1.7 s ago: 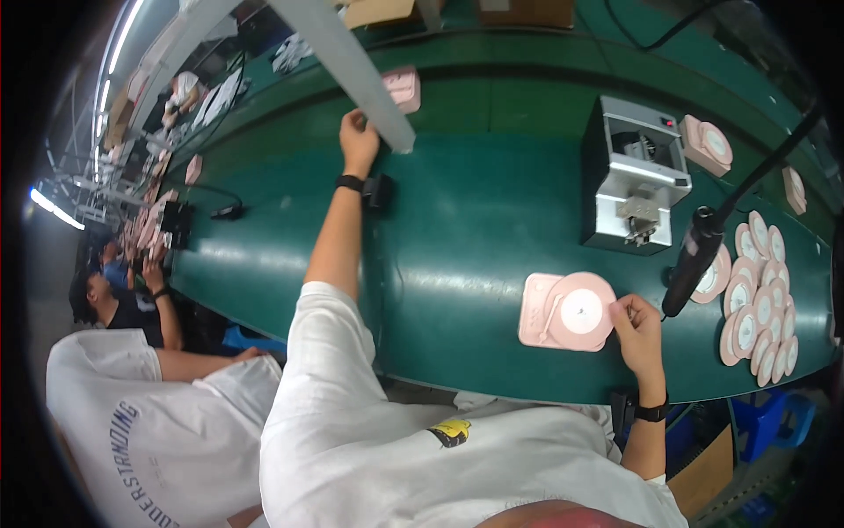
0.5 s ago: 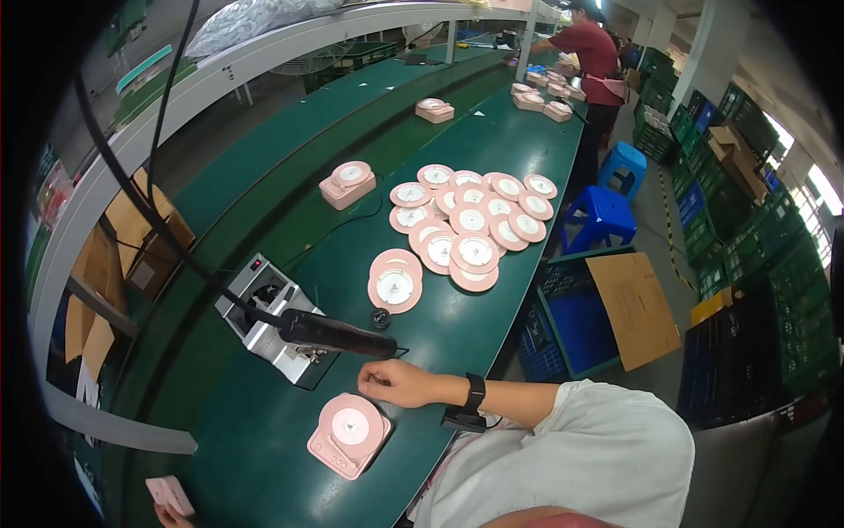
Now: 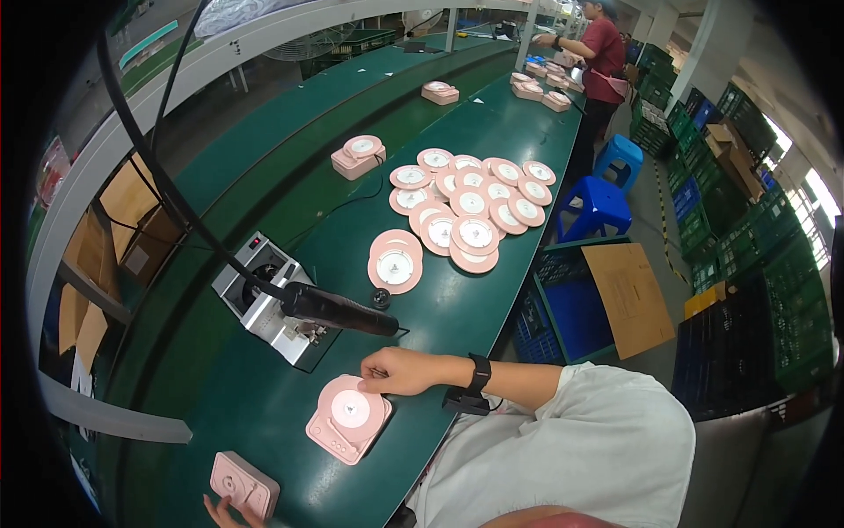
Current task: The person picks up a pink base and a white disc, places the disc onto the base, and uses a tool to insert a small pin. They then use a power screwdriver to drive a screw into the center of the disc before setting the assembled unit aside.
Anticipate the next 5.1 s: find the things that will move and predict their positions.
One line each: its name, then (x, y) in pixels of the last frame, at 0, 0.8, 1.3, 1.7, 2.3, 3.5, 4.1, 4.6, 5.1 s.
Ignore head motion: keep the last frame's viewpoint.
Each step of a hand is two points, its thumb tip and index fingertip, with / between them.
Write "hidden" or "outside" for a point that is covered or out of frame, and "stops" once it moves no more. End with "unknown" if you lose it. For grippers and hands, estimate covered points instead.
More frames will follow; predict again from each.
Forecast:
pink record-player base: (348, 422) (364, 408) stops
pink disc with white center: (350, 408) (350, 408) (350, 408) (350, 408) (350, 408) (350, 408) (350, 408) (350, 408) (366, 392)
left hand: (241, 500)/(227, 495) (380, 433)/(328, 390) (330, 408)/(310, 390) stops
right hand: (362, 387)/(374, 386) (374, 364)/(366, 360) (372, 382)/(373, 379) (369, 378)/(370, 378) (365, 383)/(358, 375) (365, 379)/(362, 373) (366, 371)/(361, 376) (375, 354)/(378, 364) (385, 353)/(394, 365)

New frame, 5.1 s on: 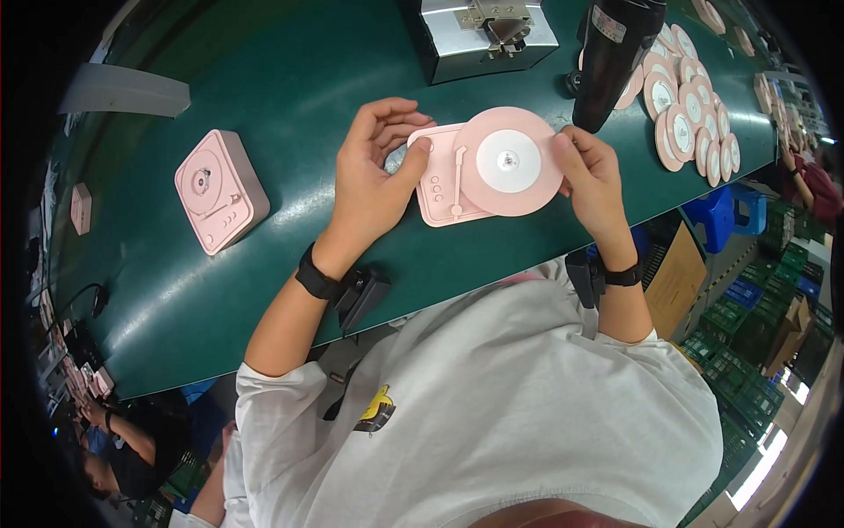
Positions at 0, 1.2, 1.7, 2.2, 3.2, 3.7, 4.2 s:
pink disc with white center: (508, 161) (595, 185) stops
thin metal pin tool: hidden hidden hidden hidden (648, 171) (650, 111) hidden
left hand: (426, 144)/(414, 106) (424, 147)/(413, 116) (419, 160)/(411, 117) (423, 172)/(425, 134) (418, 165)/(416, 123) (413, 164)/(408, 114) (419, 163)/(424, 117)
right hand: (554, 138)/(543, 156) (631, 146)/(625, 151) (639, 144)/(631, 150) (640, 150)/(629, 157) (679, 181)/(674, 172) (672, 81)/(650, 58) (654, 73)/(635, 61)

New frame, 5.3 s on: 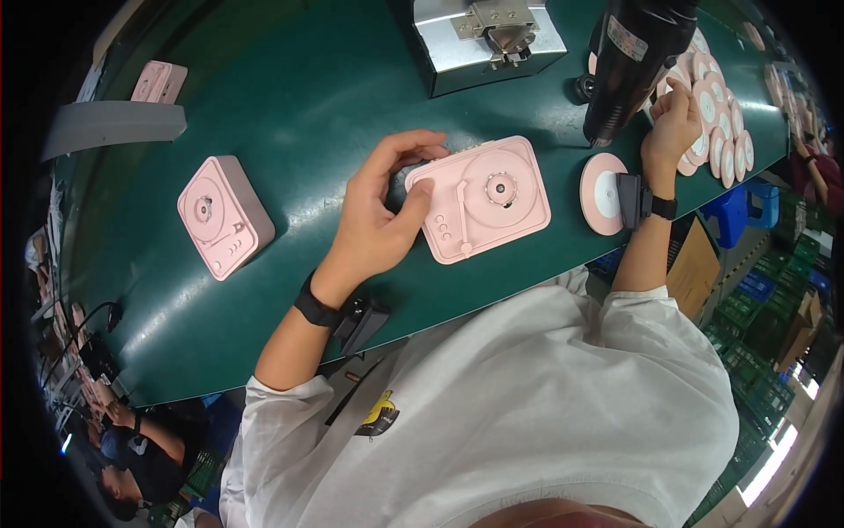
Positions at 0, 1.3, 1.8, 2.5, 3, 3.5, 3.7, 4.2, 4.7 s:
pink record-player base: (158, 84) (158, 84) (158, 84) outside (256, 62) (252, 72) stops
pink disc with white center: (639, 82) (639, 82) (639, 82) (623, 80) (634, 98) (549, 218) (519, 204) (496, 192) (498, 193)
left hand: (424, 182)/(437, 137) (422, 181)/(434, 149) (321, 88)/(285, 54) (272, 7)/outside (268, 90)/(240, 54) (458, 254)/(445, 145) stops
right hand: (681, 85)/(666, 76) (647, 77)/(645, 74) (646, 80)/(646, 77) (612, 84)/(637, 88) (635, 103)/(644, 120) (592, 209)/(572, 186) (564, 198)/(538, 172) (534, 204)/(529, 128) (597, 146)/(598, 142)

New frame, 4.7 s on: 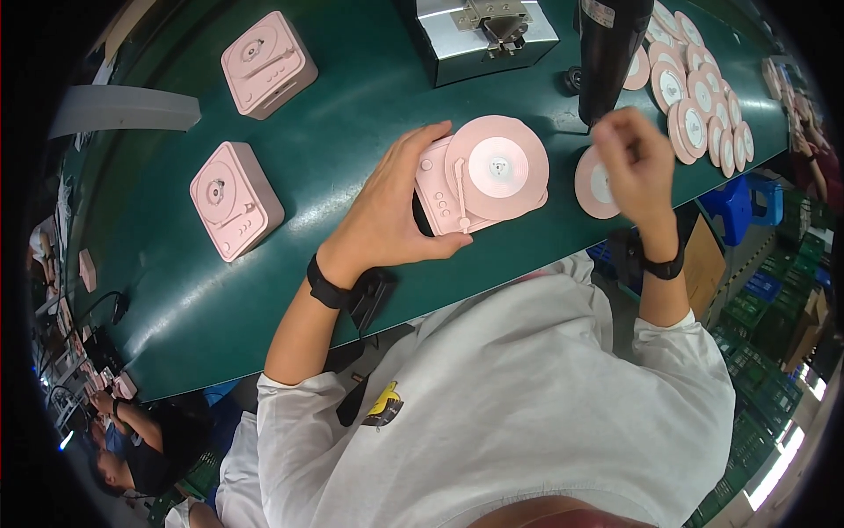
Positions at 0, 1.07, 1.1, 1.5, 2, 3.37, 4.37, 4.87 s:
pink record-player base: (475, 182) (473, 181) (472, 181) (452, 165) (450, 169) (428, 172) (294, 174) (463, 148)
pink disc with white center: (498, 168) (496, 170) (495, 169) (472, 150) (467, 153) (447, 155) (470, 140) (487, 129)
black power screwdriver: (608, 50) (740, 32) (739, 24) outside outside (599, 79) (653, 29) (520, 3)
left hand: (460, 238)/(446, 127) (460, 237)/(446, 128) (461, 238)/(446, 129) (456, 215)/(422, 110) (456, 212)/(422, 108) (453, 216)/(437, 120) (373, 251)/(182, 234) (441, 212)/(395, 119)
right hand: (594, 132)/(595, 128) outside unknown

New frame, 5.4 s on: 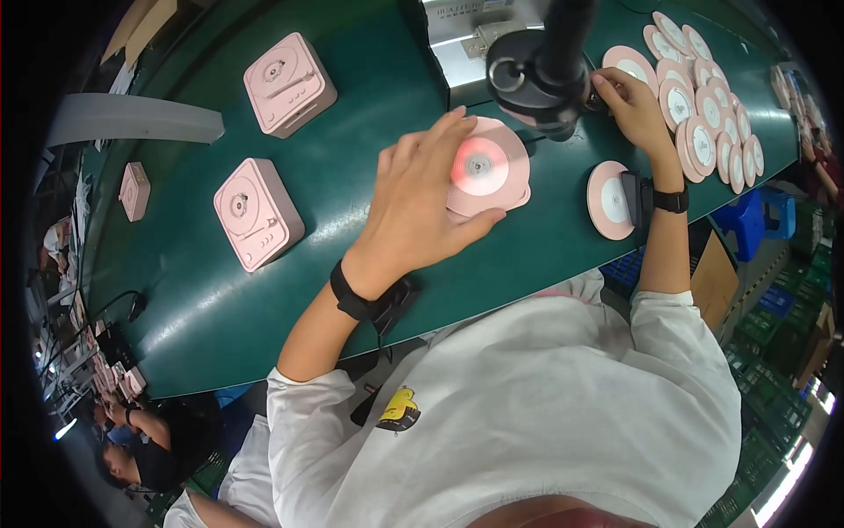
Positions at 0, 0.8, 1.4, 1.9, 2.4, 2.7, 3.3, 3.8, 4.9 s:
pink record-player base: (468, 178) (469, 190) (355, 291) (266, 8) (234, 18) (234, 18) (234, 18) (234, 18) hidden
pink record-player base: (289, 84) (289, 84) (289, 84) (289, 84) (288, 79) (389, 175) (424, 209) stops
pink record-player base: (133, 191) (133, 191) (133, 191) (133, 191) (133, 191) (133, 191) (191, 112) (205, 101) (185, 282)
pink disc with white center: (480, 165) (481, 178) (373, 266) outside (192, 8) (192, 8) (192, 8) (192, 8) hidden
pink disc with white center: (629, 74) (629, 74) (625, 76) (627, 76) (677, 102) (546, 162) (453, 184) stops
left hand: (486, 216)/(471, 126) (478, 216)/(469, 143) (437, 222)/(394, 130) (319, 3)/outside (334, 85)/(273, 75) (399, 194)/(373, 121) (178, 126)/(172, 117) (167, 124)/(162, 115) (175, 309)/(175, 319)
right hand: (594, 81)/(590, 74) (597, 84)/(592, 80) (624, 93)/(623, 84) (631, 93)/(644, 59) (699, 96)/(686, 92) (578, 134)/(566, 120) (495, 166)/(480, 130) (489, 170)/(470, 128) (607, 209)/(622, 160)

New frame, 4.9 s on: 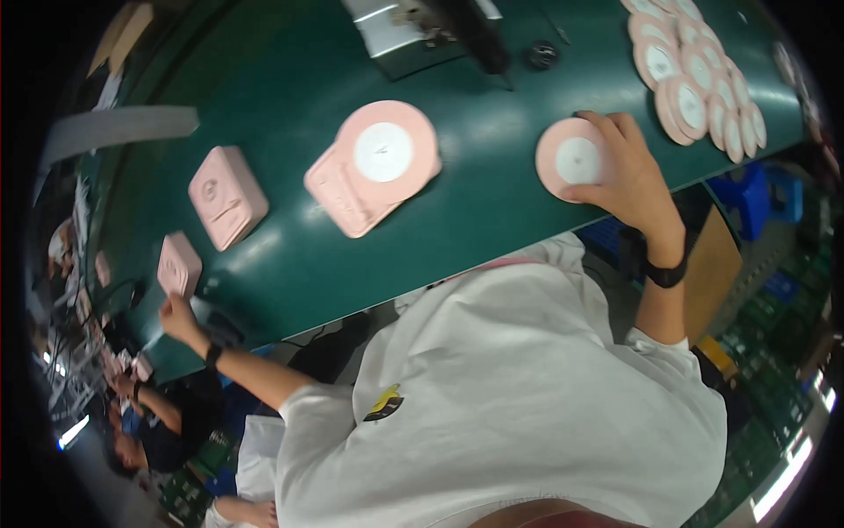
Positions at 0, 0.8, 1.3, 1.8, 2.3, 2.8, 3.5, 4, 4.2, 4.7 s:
pink record-player base: (367, 178) (367, 178) (367, 178) (367, 178) (357, 164) (380, 155) (385, 157) (397, 137) stops
pink record-player base: (179, 265) (389, 301) (507, 212) stops
pink disc with white center: (576, 160) (605, 147) (540, 189) (527, 202) stops
pink disc with white center: (384, 150) (384, 150) (384, 150) (384, 150) (383, 146) (384, 144) (380, 143) (398, 123) stops
black power screwdriver: (468, 29) (468, 29) (468, 29) (468, 29) (468, 29) (461, 5) outside outside outside outside
left hand: (171, 292)/(172, 301) (379, 333)/(350, 271) (502, 255)/(464, 147) (503, 257)/(459, 145) (453, 210)/(396, 143) (414, 179)/(380, 110) (415, 185)/(343, 108) (430, 166)/(380, 94) stops
right hand: (580, 172)/(594, 118) (637, 130)/(619, 116) (572, 169)/(563, 137) (572, 181)/(576, 168) (590, 116)/(600, 128) outside outside unknown

